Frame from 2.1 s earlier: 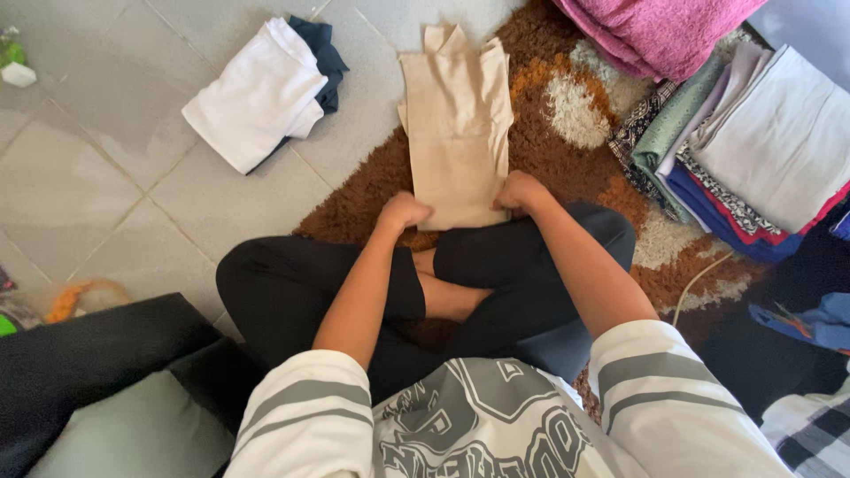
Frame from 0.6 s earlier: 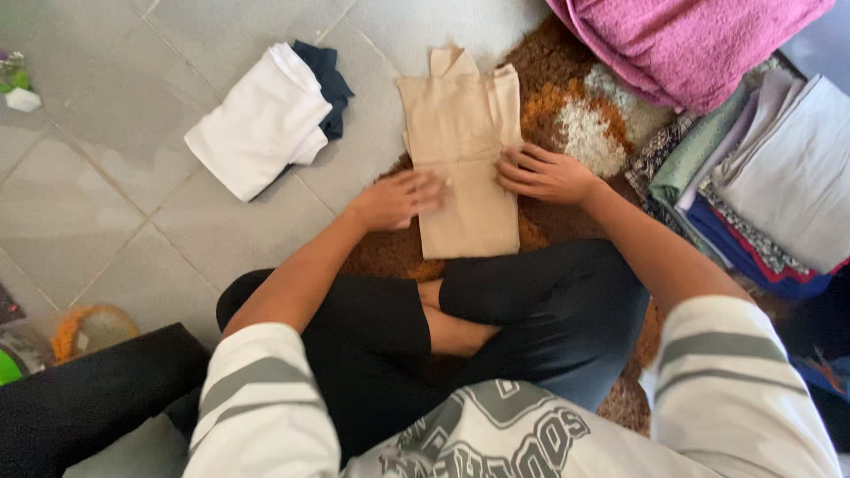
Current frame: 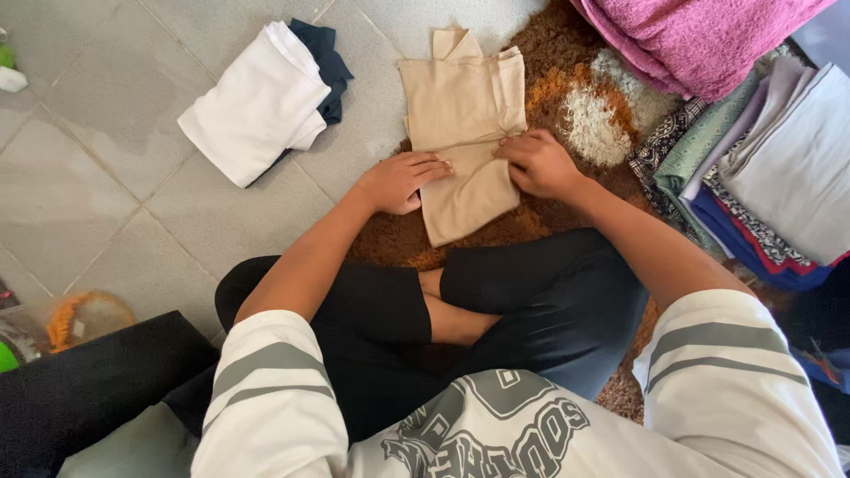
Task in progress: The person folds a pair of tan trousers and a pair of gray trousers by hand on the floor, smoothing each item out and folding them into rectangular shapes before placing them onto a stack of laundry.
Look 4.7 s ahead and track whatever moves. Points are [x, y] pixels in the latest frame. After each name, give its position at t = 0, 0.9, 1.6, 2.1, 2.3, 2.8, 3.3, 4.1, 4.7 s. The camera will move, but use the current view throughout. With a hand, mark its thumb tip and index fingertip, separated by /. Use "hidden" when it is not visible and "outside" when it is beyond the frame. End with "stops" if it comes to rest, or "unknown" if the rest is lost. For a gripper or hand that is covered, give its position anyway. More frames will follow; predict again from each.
tan trousers: [464, 139] [465, 101] [467, 93] [466, 93] [463, 93] [468, 86] [477, 77] [345, 144] [289, 121]
left hand: [414, 197]/[450, 169] [427, 98]/[420, 121] [422, 93]/[418, 100] [421, 97]/[412, 95] [418, 101]/[405, 93] [485, 156]/[486, 98] [450, 84]/[455, 66] [276, 141]/[280, 132] [234, 138]/[223, 135]
right hand: [510, 166]/[496, 155] [510, 100]/[505, 111] [512, 79]/[511, 95] [503, 83]/[516, 90] [502, 89]/[526, 85] [508, 94]/[511, 97] [510, 35]/[500, 49] [381, 94]/[341, 109] [269, 12]/[260, 60]

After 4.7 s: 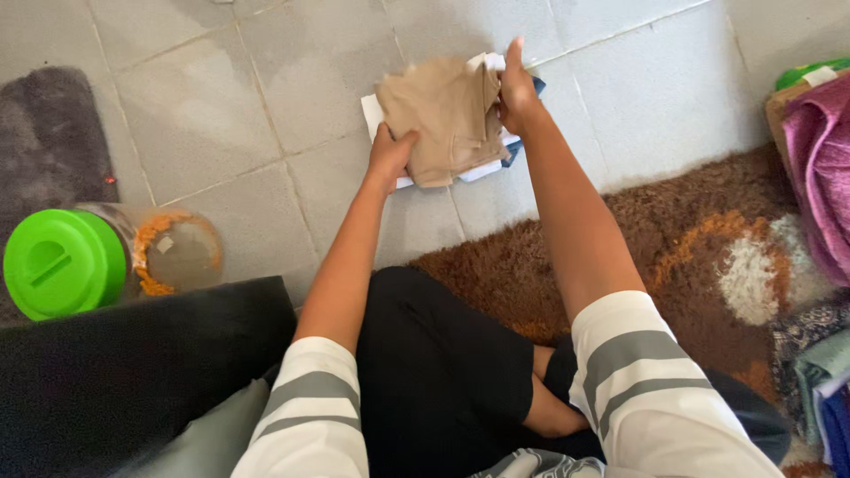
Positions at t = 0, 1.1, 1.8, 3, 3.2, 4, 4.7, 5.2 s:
tan trousers: [441, 119] [439, 118] [407, 100] stops
gray trousers: outside outside outside [725, 348] [605, 287] [561, 232] [617, 235] [608, 249]
left hand: [418, 127]/[402, 115] [446, 143]/[433, 99] [582, 274]/[582, 246] [626, 273]/[635, 255] [555, 229]/[568, 216] [540, 203]/[569, 199] [500, 160]/[509, 170] [499, 201]/[488, 201]
right hand: [519, 35]/[473, 65] [479, 173]/[491, 133] outside outside [758, 272]/[732, 264] [571, 252]/[570, 236] [771, 267]/[752, 262] [743, 272]/[737, 279]

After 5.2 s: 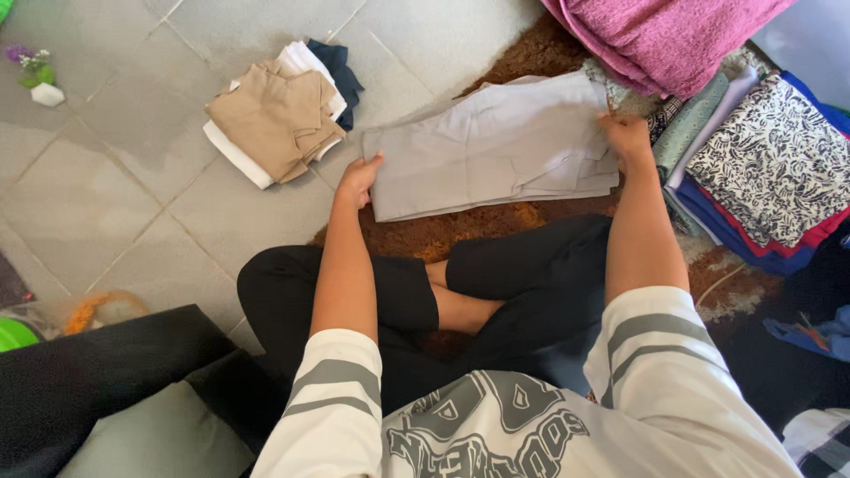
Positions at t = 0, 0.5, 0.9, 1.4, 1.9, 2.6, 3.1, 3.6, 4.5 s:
tan trousers: [274, 118] [274, 118] [281, 114] [262, 72] [244, 31] [264, 32] stops
gray trousers: [491, 149] [486, 147] [501, 157] [505, 161] [501, 174] [481, 149] [510, 156] [509, 152] [476, 155]
stack of folded white and navy clothes: [313, 70] [313, 70] [320, 67] [323, 43] [311, 23] [321, 26] stops
left hand: [381, 154]/[378, 162] [313, 133]/[330, 150] [282, 137]/[284, 173] [266, 95]/[266, 124] [234, 45]/[246, 51] [366, 125]/[356, 127] [409, 125]/[418, 137] [405, 134]/[425, 143] [350, 118]/[371, 125]
right hand: [602, 111]/[604, 120] [581, 129]/[597, 127] [586, 134]/[601, 131] [592, 132]/[603, 129] [588, 139]/[609, 133] [575, 116]/[585, 104] [411, 159]/[414, 135] [427, 162]/[444, 150] [609, 135]/[607, 134]

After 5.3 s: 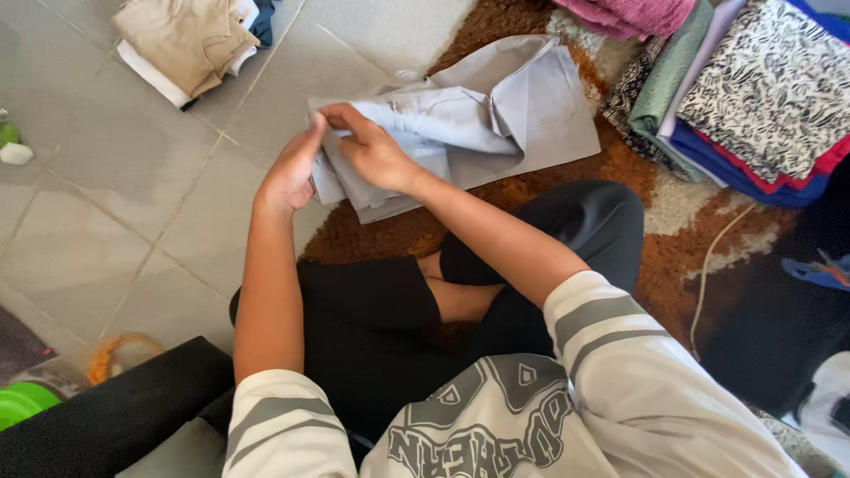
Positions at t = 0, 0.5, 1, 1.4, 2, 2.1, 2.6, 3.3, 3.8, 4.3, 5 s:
gray trousers: [458, 130] [439, 138] [437, 135] [428, 133] [375, 161] [368, 164] [343, 175] [350, 162] [388, 152] [383, 149] [369, 158]
left hand: [304, 116]/[338, 125] [334, 132]/[340, 135] [320, 121]/[318, 135] [299, 121]/[310, 126] [152, 186]/[141, 192] [141, 204]/[112, 209] [65, 244]/[41, 256] [413, 226]/[430, 198] [367, 82]/[355, 83] [387, 21]/[378, 27] [471, 67]/[460, 69]
right hand: [345, 142]/[326, 111] [471, 125]/[482, 96] [560, 109]/[555, 104] [540, 105]/[557, 115] [548, 106]/[567, 105] [548, 105]/[567, 103] [549, 102]/[569, 105] [540, 120]/[545, 113] [541, 124]/[540, 113] [541, 102]/[542, 109] [542, 96]/[551, 99]

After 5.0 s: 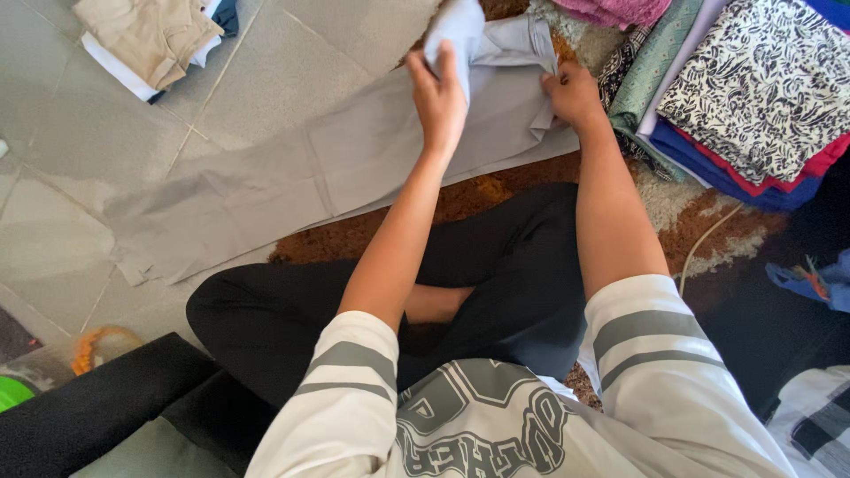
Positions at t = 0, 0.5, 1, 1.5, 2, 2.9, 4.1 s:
gray trousers: [359, 153] [348, 154] [343, 161] [339, 165] [353, 150] [365, 156] [352, 161]
left hand: [456, 55]/[446, 57] [437, 84]/[435, 91] [469, 125]/[470, 121] [420, 91]/[401, 58] [552, 112]/[518, 108] [452, 77]/[452, 75] [441, 76]/[417, 69]
right hand: [542, 80]/[553, 83] [487, 59]/[487, 18] [506, 30]/[495, 16] [551, 5]/outside [543, 96]/[541, 77] [531, 129]/[526, 120] [543, 117]/[560, 120]

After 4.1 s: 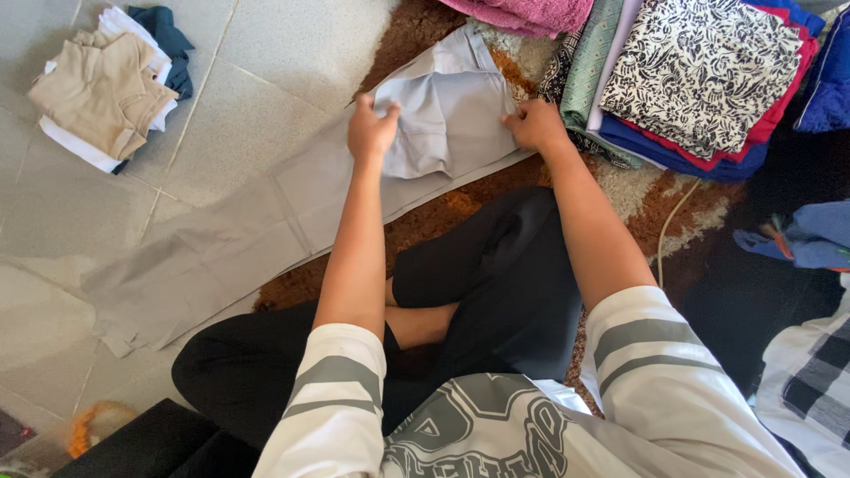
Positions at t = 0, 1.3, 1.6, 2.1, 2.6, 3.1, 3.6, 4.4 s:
gray trousers: [325, 197] [322, 180] stops
left hand: [397, 103]/[374, 100] [452, 51]/[461, 36] [465, 65]/[464, 47] [469, 63]/[472, 41] [469, 71]/[470, 37] [464, 36]/[470, 22] [461, 18]/[461, 21] [463, 24]/[460, 16]
right hand: [502, 125]/[520, 126] [502, 134]/[509, 129] [510, 128]/[512, 120] [508, 111]/[515, 118] [514, 102]/[519, 105] [515, 110]/[519, 102] [516, 112]/[518, 108] [518, 113]/[524, 111]

